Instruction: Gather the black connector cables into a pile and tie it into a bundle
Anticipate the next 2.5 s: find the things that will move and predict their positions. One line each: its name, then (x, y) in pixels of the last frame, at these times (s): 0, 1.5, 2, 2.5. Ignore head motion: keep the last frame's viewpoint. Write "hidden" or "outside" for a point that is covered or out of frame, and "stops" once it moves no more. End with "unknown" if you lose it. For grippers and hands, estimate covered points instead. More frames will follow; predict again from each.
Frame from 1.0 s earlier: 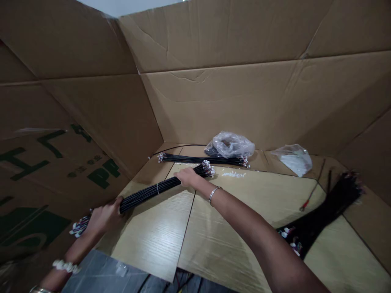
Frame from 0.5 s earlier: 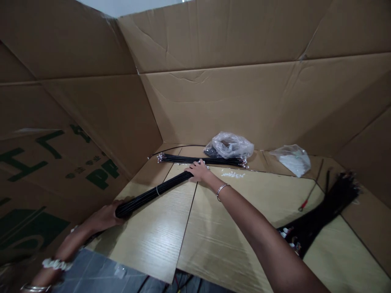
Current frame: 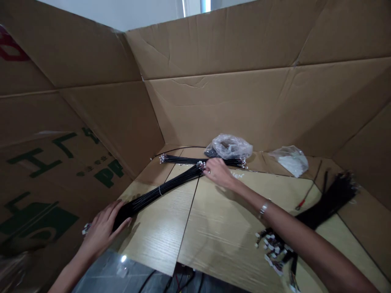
long tied bundle of black connector cables: (160, 190) (188, 190) stops

